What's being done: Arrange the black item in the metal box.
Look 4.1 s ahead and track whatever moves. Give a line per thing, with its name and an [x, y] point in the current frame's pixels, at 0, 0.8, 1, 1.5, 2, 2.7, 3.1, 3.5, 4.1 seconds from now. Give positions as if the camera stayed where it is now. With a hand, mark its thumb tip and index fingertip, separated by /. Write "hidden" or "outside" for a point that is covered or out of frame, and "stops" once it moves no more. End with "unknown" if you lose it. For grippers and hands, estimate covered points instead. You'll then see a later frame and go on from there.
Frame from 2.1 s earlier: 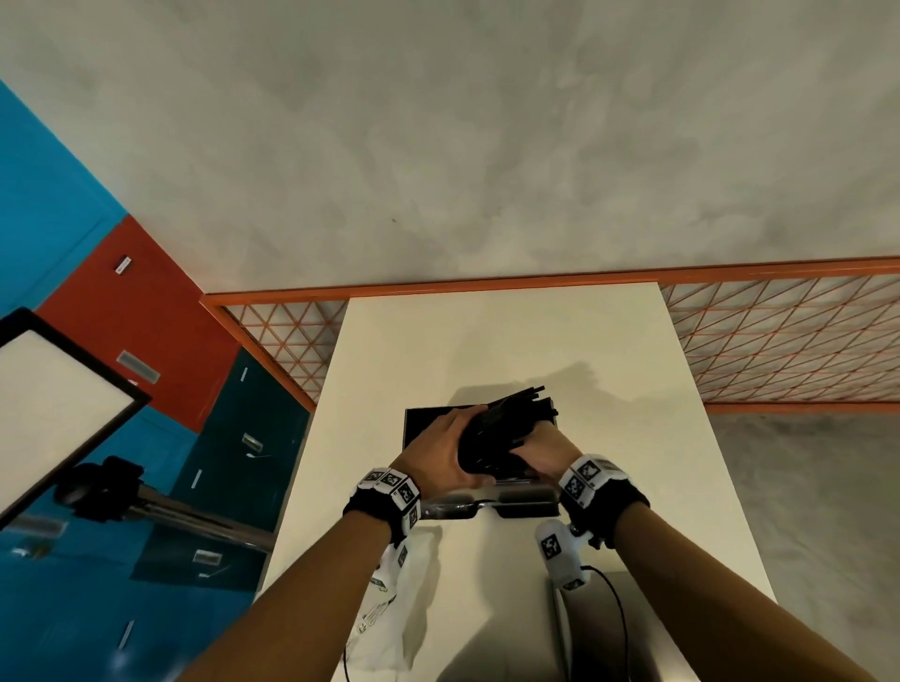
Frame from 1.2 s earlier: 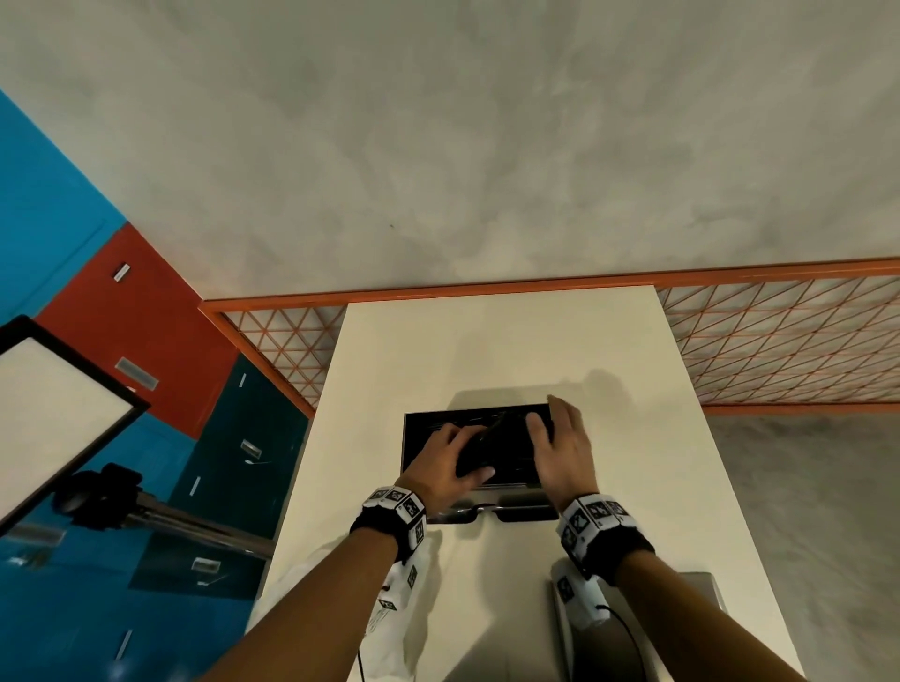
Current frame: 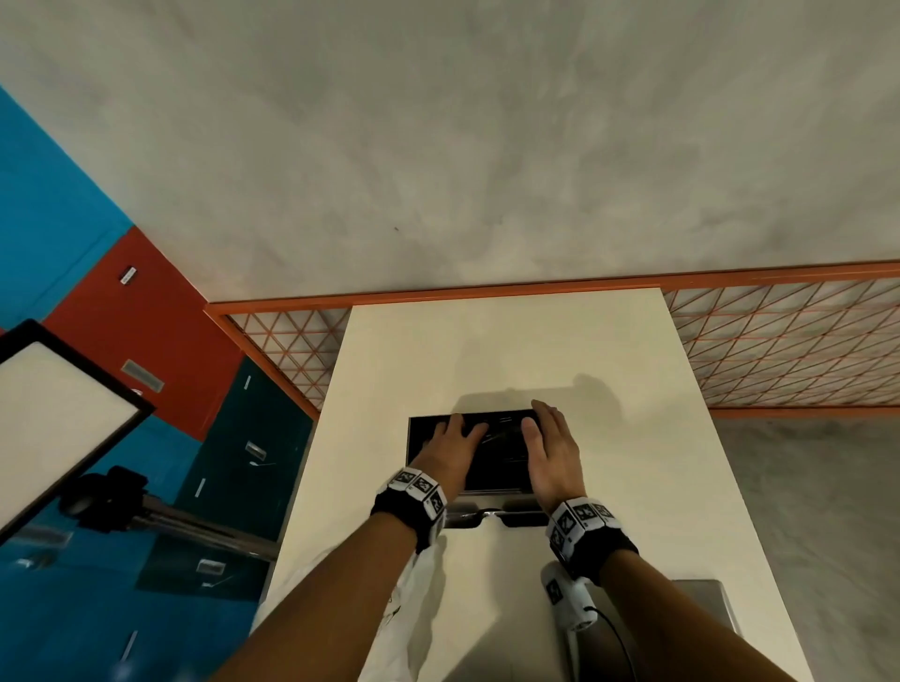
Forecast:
bundle of black straws: [496, 450] [489, 449] [490, 451] [497, 453] [492, 458] [489, 460] [487, 467] [486, 476] [490, 488]
left hand: [452, 471]/[484, 419] [467, 484]/[475, 421] [464, 479]/[479, 420] [465, 473]/[502, 421] [511, 502]/[491, 432] [503, 512]/[483, 433] [503, 520]/[488, 460] [501, 529]/[487, 455] [501, 533]/[489, 470]
right hand: [530, 418]/[533, 403] [512, 434]/[525, 415] [515, 436]/[526, 416] [532, 426]/[538, 411] [513, 461]/[517, 447] [490, 470]/[503, 465] [494, 457]/[507, 448] [493, 461]/[501, 459] [498, 459]/[517, 452]

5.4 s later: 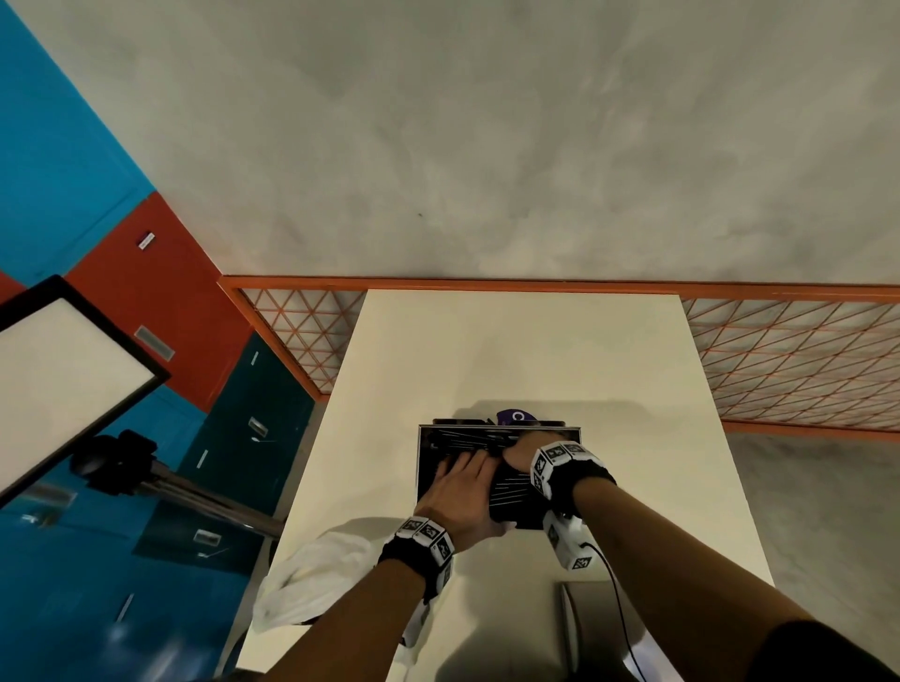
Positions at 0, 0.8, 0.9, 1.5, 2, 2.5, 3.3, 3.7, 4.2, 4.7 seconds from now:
left hand: [510, 525]/[499, 463] [511, 525]/[497, 465] [512, 524]/[496, 466] [515, 522]/[500, 437] [514, 523]/[501, 445] [512, 522]/[500, 447] [515, 514]/[501, 446] [513, 514]/[500, 449] [515, 510]/[494, 424] [521, 513]/[497, 444]
right hand: [505, 449]/[509, 461] [523, 470]/[519, 468] [522, 461]/[522, 456] [530, 481]/[524, 461] [516, 467]/[524, 471] [509, 457]/[525, 463] [499, 461]/[498, 443] [502, 463]/[517, 466] [507, 457]/[503, 447] [498, 461]/[506, 459]

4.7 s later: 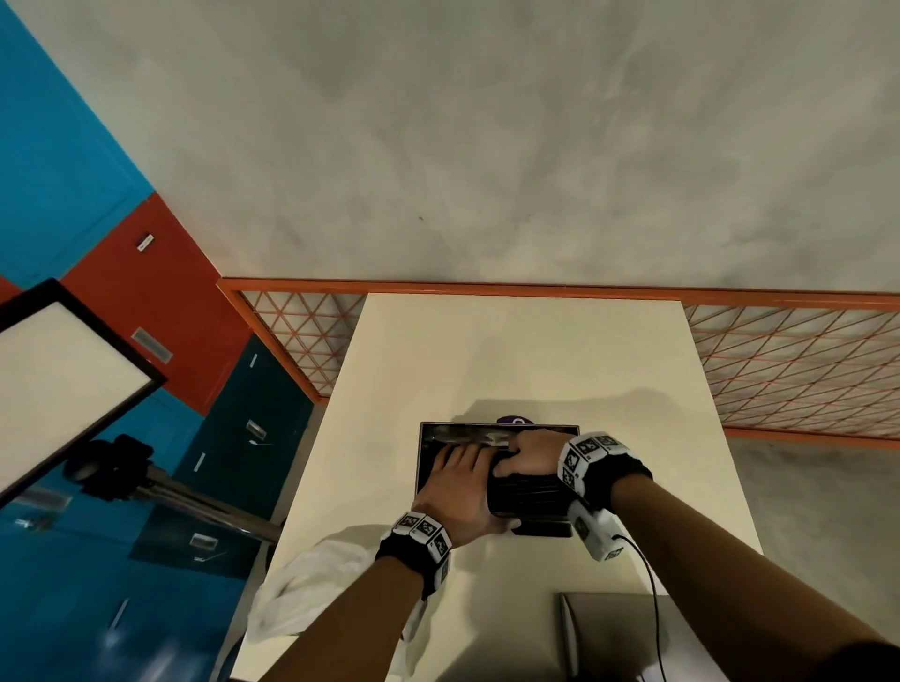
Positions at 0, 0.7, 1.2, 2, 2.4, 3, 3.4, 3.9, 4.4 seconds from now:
bundle of black straws: [503, 487] [502, 494] [506, 468] [510, 456] [506, 459] [504, 488] stops
left hand: [521, 523]/[497, 452] [518, 535]/[496, 460] [521, 512]/[501, 439] [519, 479]/[522, 428] [527, 483]/[510, 430] [521, 537]/[505, 454] [520, 536]/[498, 475] stops
right hand: [498, 471]/[506, 467] [506, 457]/[505, 462] [525, 435]/[529, 453] [534, 435]/[534, 431] [521, 445]/[526, 446] [508, 483]/[522, 468] [507, 465]/[510, 458] [508, 459]/[511, 451] [505, 461]/[508, 460]

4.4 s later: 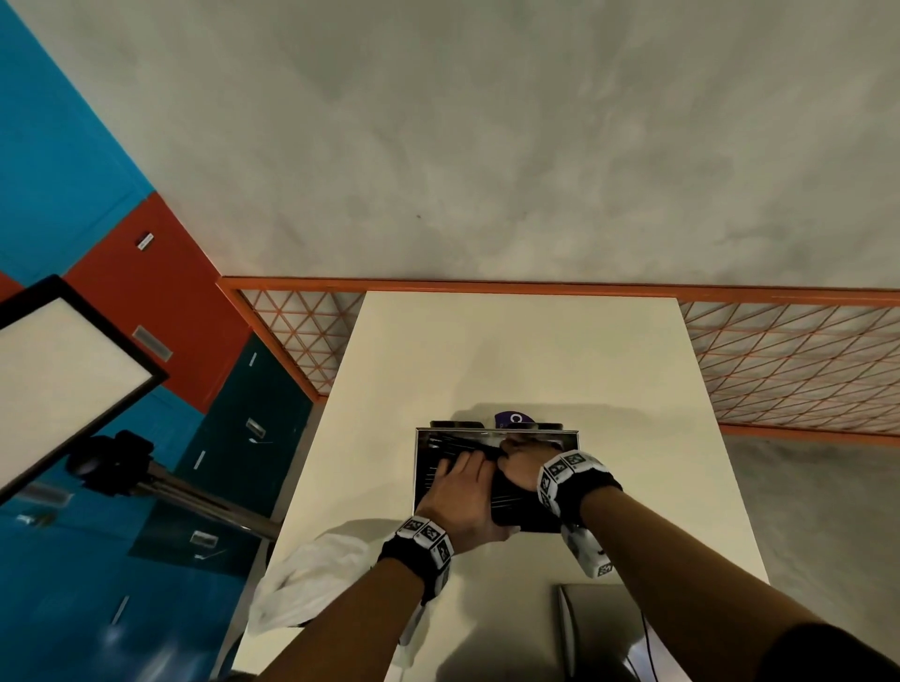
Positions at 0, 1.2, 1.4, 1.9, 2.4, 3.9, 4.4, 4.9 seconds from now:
left hand: [517, 528]/[493, 471] [516, 534]/[492, 472] [515, 536]/[493, 473] [515, 542]/[490, 452] [510, 528]/[490, 458] [504, 522]/[487, 464] [504, 527]/[491, 474] [507, 522]/[489, 472]
right hand: [502, 454]/[506, 454] [496, 459]/[493, 448] [498, 461]/[495, 448] [502, 465]/[504, 459] [492, 455]/[503, 458] [500, 525]/[501, 461] [507, 527]/[510, 475] [517, 529]/[519, 482]

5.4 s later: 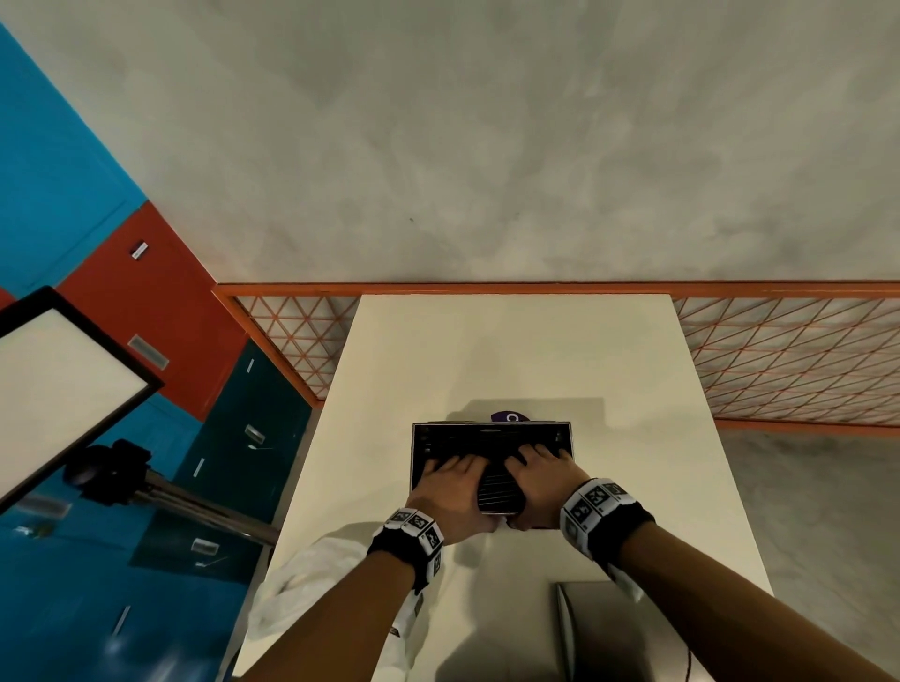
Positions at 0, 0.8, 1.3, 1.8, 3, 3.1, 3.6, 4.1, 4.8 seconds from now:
bundle of black straws: [494, 481] [497, 459] [504, 447] [499, 446] [493, 471] [493, 471] [493, 463] [492, 476] [502, 467]
left hand: [501, 518]/[487, 470] [504, 487]/[494, 456] [484, 477]/[494, 446] [467, 451]/[491, 412] [480, 523]/[481, 497] [480, 521]/[481, 491] [493, 519]/[488, 455] [490, 519]/[488, 468] [506, 506]/[496, 475]
right hand: [510, 522]/[511, 468] [515, 494]/[508, 454] [533, 451]/[521, 423] [530, 424]/[527, 412] [512, 500]/[517, 479] [509, 500]/[523, 479] [486, 493]/[509, 487] [495, 530]/[507, 504] [525, 503]/[518, 482]

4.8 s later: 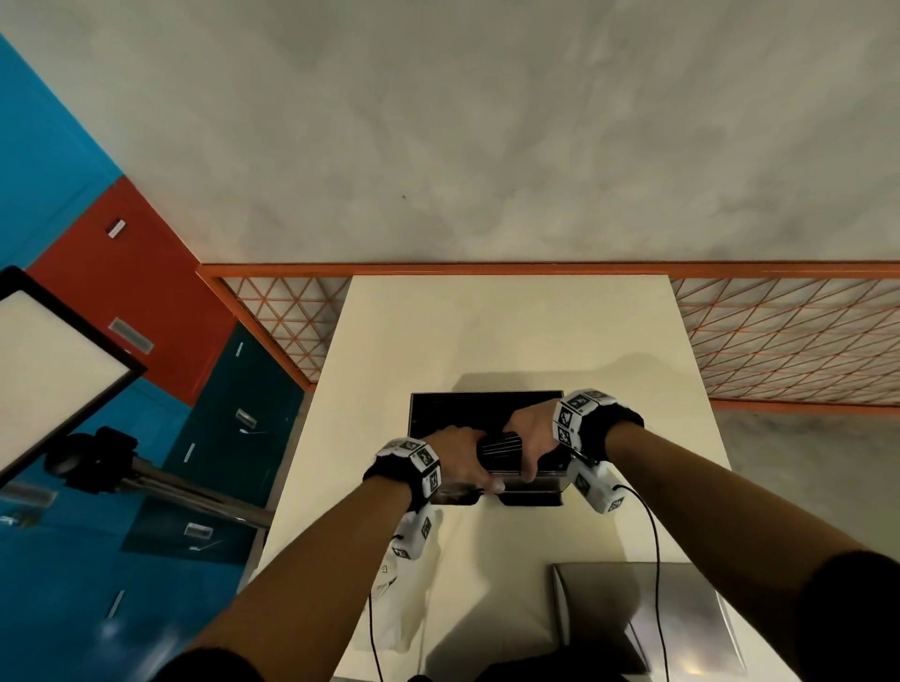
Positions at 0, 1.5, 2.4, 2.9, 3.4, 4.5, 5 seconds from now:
bundle of black straws: [499, 451] [491, 429] [488, 447] [490, 465] [490, 458] [488, 448] [489, 443]
open metal box: [487, 449] [487, 449] [490, 452] [490, 467] [490, 459] [489, 453] [489, 450]
left hand: [503, 490]/[493, 459] [473, 454]/[477, 404] [470, 518]/[477, 480] [464, 524]/[478, 482] [464, 516]/[480, 477] [469, 505]/[483, 472] [480, 496]/[468, 468]
right hand: [523, 487]/[515, 466] [520, 406]/[520, 410] [513, 524]/[497, 491] [509, 527]/[491, 480] [503, 528]/[494, 505] [501, 491]/[510, 499] [489, 483]/[500, 490]

